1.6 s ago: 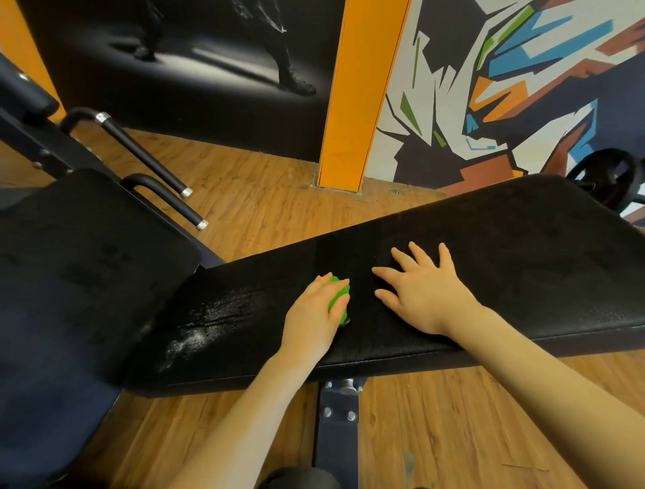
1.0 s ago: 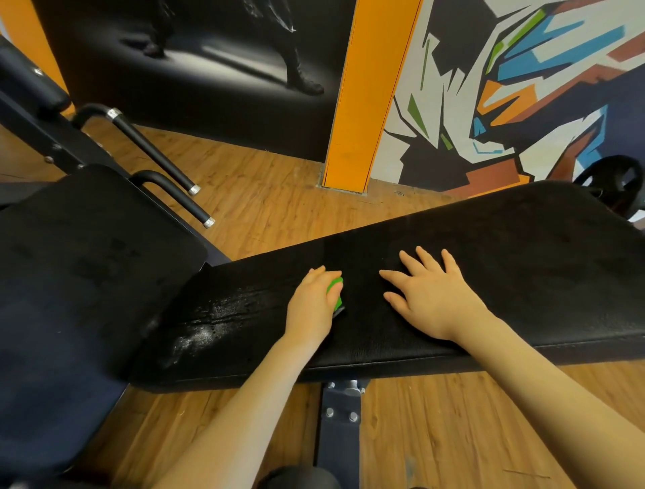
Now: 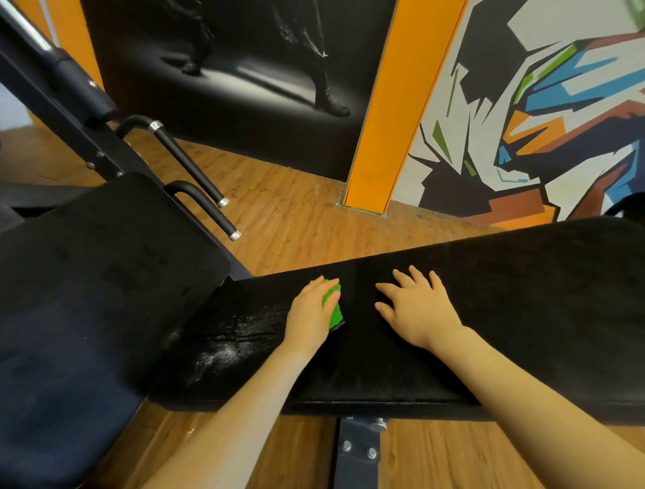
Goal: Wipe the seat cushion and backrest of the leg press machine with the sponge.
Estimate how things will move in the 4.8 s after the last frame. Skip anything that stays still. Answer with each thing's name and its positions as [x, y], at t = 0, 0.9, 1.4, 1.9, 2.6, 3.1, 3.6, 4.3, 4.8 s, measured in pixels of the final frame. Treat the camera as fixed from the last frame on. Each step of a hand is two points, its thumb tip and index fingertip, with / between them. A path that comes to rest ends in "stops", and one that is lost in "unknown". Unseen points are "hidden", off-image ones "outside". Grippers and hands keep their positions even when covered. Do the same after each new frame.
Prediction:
green sponge: [333, 307] [346, 299] [345, 269] [336, 300] [345, 280] [333, 303] [329, 313] [329, 313] [319, 357]
left hand: [336, 292]/[337, 276] [350, 294]/[355, 277] [348, 259]/[346, 250] [342, 296]/[347, 279] [348, 275]/[352, 260] [338, 294]/[342, 276] [333, 310]/[340, 289] [331, 307]/[335, 289] [325, 347]/[333, 324]
right hand: [376, 300]/[375, 279] [370, 303]/[370, 279] [369, 303]/[369, 278] [369, 303]/[369, 278] [366, 302]/[367, 276] stops

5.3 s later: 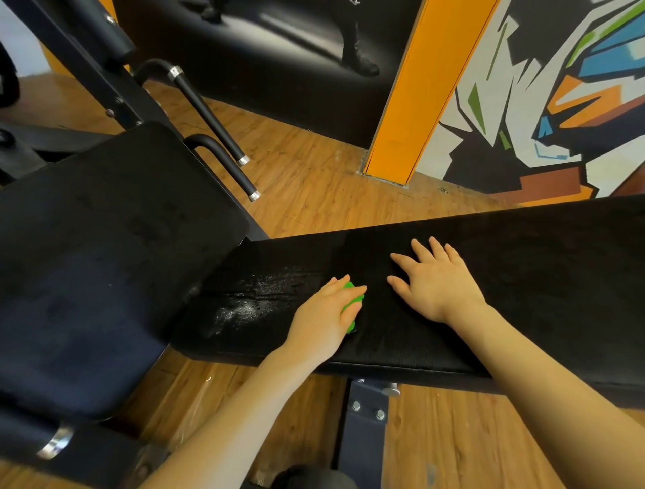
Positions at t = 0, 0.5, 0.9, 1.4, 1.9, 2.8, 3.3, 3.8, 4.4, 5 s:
green sponge: [352, 307] [379, 317] [348, 321] [315, 317] [322, 314] [318, 303] [324, 273] [320, 289] [323, 280] [337, 248]
left hand: [357, 297]/[366, 276] [389, 318]/[391, 298] [354, 314]/[357, 296] [319, 305]/[323, 290] [328, 303]/[334, 288] [325, 284]/[330, 269] [329, 263]/[332, 250] [326, 278]/[331, 262] [328, 274]/[334, 256] [342, 239]/[344, 228]
right hand: [388, 273]/[391, 247] [389, 274]/[390, 248] [388, 275]/[390, 249] [387, 276]/[389, 250] [388, 278]/[389, 252] [366, 276]/[363, 254] [356, 273]/[356, 251] [355, 273]/[356, 250] [353, 271]/[357, 247] [352, 269]/[356, 245]

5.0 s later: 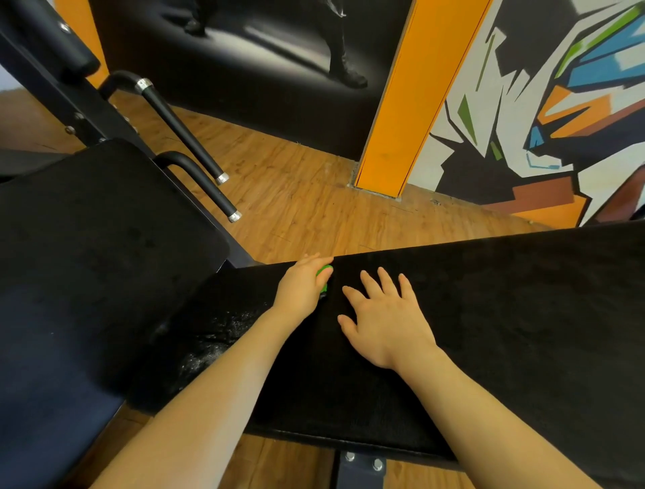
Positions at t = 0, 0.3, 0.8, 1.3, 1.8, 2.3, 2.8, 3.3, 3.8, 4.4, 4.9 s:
green sponge: [324, 278] [318, 290] [323, 280] [323, 280] [321, 276] [303, 304] [301, 270] [296, 285] [292, 285] [283, 307] [292, 287]
left hand: [329, 269]/[331, 255] [322, 282]/[328, 265] [328, 271]/[332, 253] [326, 273]/[332, 257] [327, 264]/[331, 250] [308, 300]/[318, 279] [308, 261]/[310, 249] [301, 280]/[305, 262] [298, 277]/[301, 260] [289, 303]/[297, 281] [297, 279]/[302, 262]

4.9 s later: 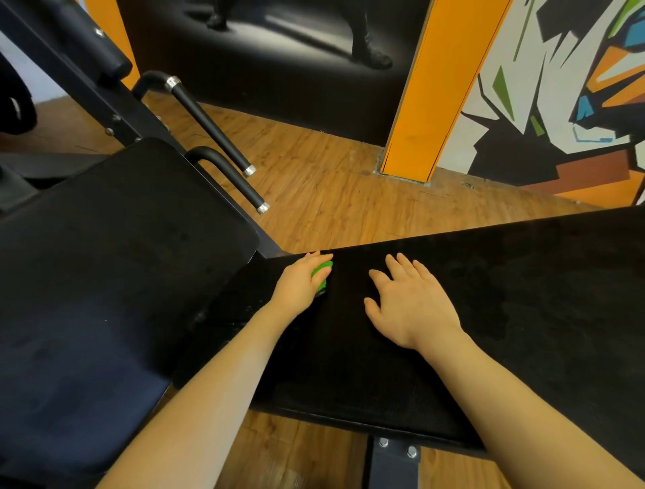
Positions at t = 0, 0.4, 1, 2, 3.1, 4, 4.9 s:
green sponge: [321, 275] [307, 316] [313, 297] [306, 326] [267, 346] [288, 354] [284, 274]
left hand: [326, 267]/[330, 250] [313, 313]/[321, 289] [318, 290]/[324, 268] [312, 322]/[319, 301] [276, 339]/[276, 319] [295, 350]/[298, 329] [301, 260]/[298, 236]
right hand: [364, 291]/[369, 260] [363, 291]/[368, 261] [362, 292]/[368, 261] [361, 295]/[368, 265] [361, 297]/[366, 268] [362, 299]/[365, 270] [469, 204]/[466, 190]

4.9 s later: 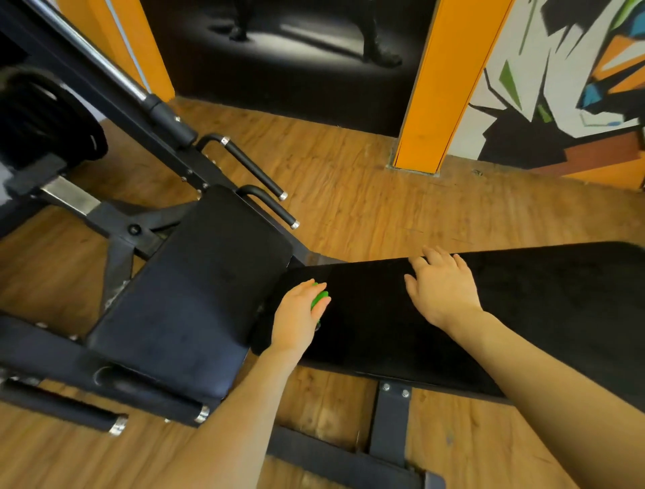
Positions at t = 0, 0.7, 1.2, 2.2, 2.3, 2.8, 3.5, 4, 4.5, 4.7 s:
green sponge: [319, 303] [255, 211] [218, 199] [314, 272] [320, 270] [326, 276] [328, 267] [321, 282] [325, 268] [319, 283]
left hand: [326, 298]/[324, 281] [269, 198]/[268, 182] [223, 191]/[231, 181] [317, 266]/[319, 259] [322, 263]/[325, 257] [328, 278]/[333, 266] [331, 266]/[336, 256] [323, 282]/[328, 269] [325, 268]/[330, 257] [320, 285]/[325, 271]
right hand: [406, 272]/[411, 257] [396, 181]/[395, 166] [306, 238]/[323, 213] [324, 301]/[334, 282] [324, 297]/[333, 277] stops

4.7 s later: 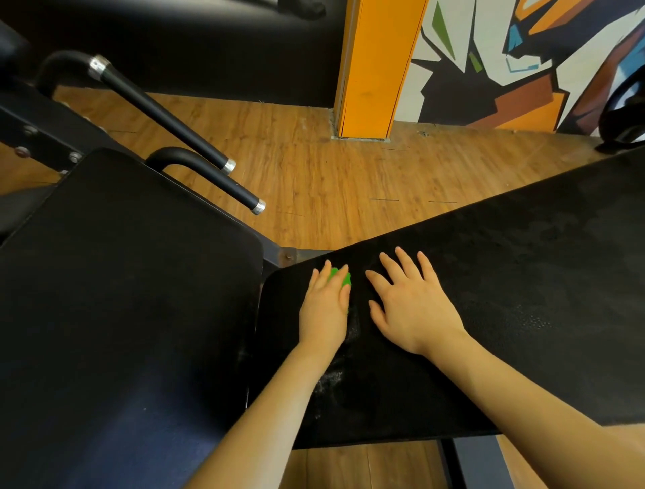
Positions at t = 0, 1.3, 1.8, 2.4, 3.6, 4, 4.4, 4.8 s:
green sponge: [341, 281] [346, 297] [346, 335] [346, 304] [350, 361] [334, 313] [331, 350] [347, 360]
left hand: [345, 282]/[344, 259] [348, 291]/[342, 267] [355, 336]/[349, 303] [351, 302]/[346, 276] [365, 365]/[355, 327] [342, 310]/[336, 283] [337, 352]/[335, 320] [350, 353]/[340, 315]
right hand: [367, 296]/[365, 262] [372, 290]/[365, 263] [372, 292]/[364, 263] [372, 293]/[365, 264] [372, 294]/[365, 266] [372, 295]/[364, 267] [372, 296]/[363, 268] [378, 311]/[369, 282]

